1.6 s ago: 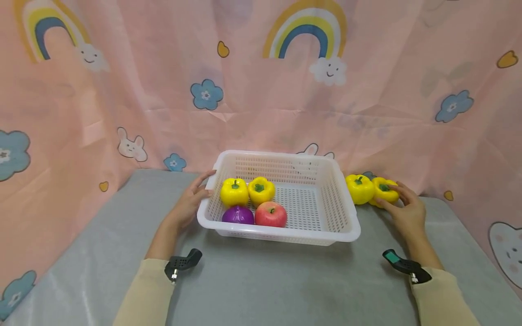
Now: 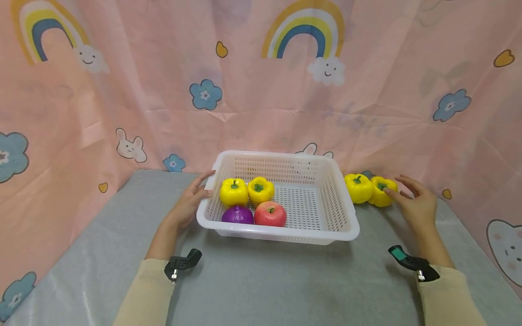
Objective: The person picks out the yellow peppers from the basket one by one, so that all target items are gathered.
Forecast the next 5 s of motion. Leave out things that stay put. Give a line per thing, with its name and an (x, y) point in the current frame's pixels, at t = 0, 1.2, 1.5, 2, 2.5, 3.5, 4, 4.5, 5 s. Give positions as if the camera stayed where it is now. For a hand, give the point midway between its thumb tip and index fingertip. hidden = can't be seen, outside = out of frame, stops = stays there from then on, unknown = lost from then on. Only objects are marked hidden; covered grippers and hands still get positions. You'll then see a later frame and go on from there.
right hand: (398, 180) (390, 164) (386, 163) (380, 165) (372, 169) (310, 188) (293, 178) (282, 180) (274, 180)

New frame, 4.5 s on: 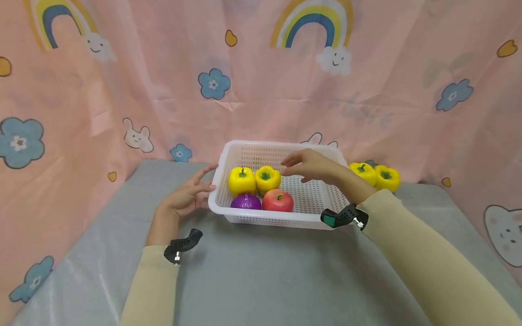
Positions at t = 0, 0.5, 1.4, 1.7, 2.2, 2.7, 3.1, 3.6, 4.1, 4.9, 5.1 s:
yellow bell pepper: (268, 179) (268, 179) (268, 179) (267, 179) (267, 180) (273, 174) (288, 175) (315, 178) (343, 181) (368, 183) (368, 183)
right hand: (288, 170) (280, 169) (269, 173) (266, 175) (265, 178) (272, 172) (288, 176) (313, 180) (342, 178) (368, 176) (368, 175)

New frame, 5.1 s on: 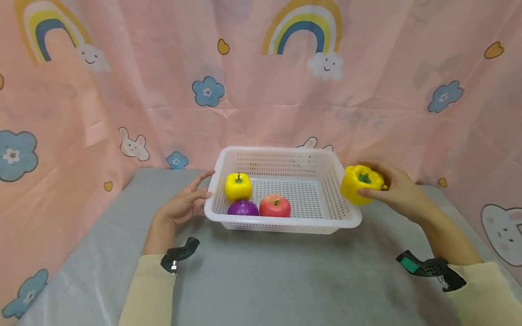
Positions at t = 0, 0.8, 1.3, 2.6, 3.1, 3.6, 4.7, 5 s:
yellow bell pepper: (362, 185) (369, 184) (384, 184) (371, 198) (369, 201) stops
right hand: (363, 177) (377, 182) (392, 182) (374, 193) (373, 197) stops

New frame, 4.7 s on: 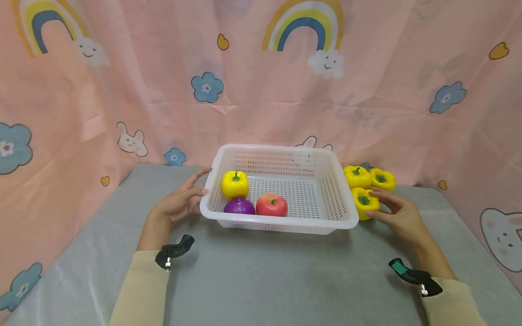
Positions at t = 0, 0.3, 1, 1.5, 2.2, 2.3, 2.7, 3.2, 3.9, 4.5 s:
right hand: (373, 201) (374, 200) (385, 187) (380, 183) (339, 190) (331, 189) (298, 183) (270, 172) (250, 163) (234, 163)

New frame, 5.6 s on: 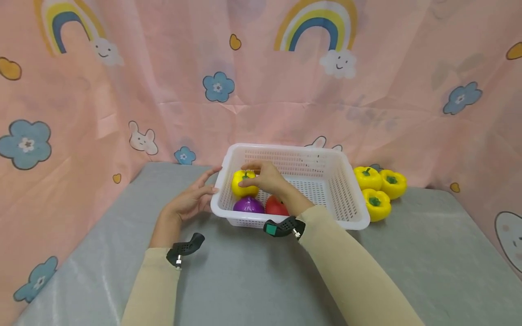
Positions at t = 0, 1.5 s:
yellow bell pepper: (245, 184) (252, 171)
right hand: (248, 176) (257, 166)

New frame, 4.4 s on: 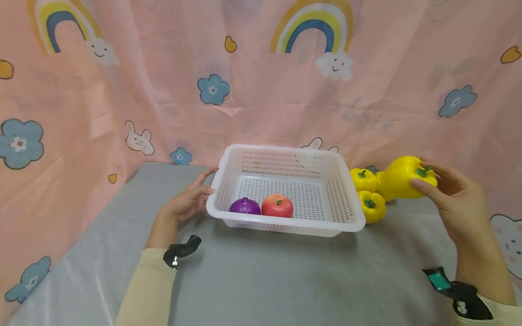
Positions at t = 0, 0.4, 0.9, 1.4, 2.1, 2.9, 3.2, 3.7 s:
yellow bell pepper: (406, 177) (420, 181) (418, 188) (416, 195) (408, 203) (402, 208) stops
right hand: (418, 173) (430, 176) (429, 180) (425, 185) (415, 194) (407, 200) stops

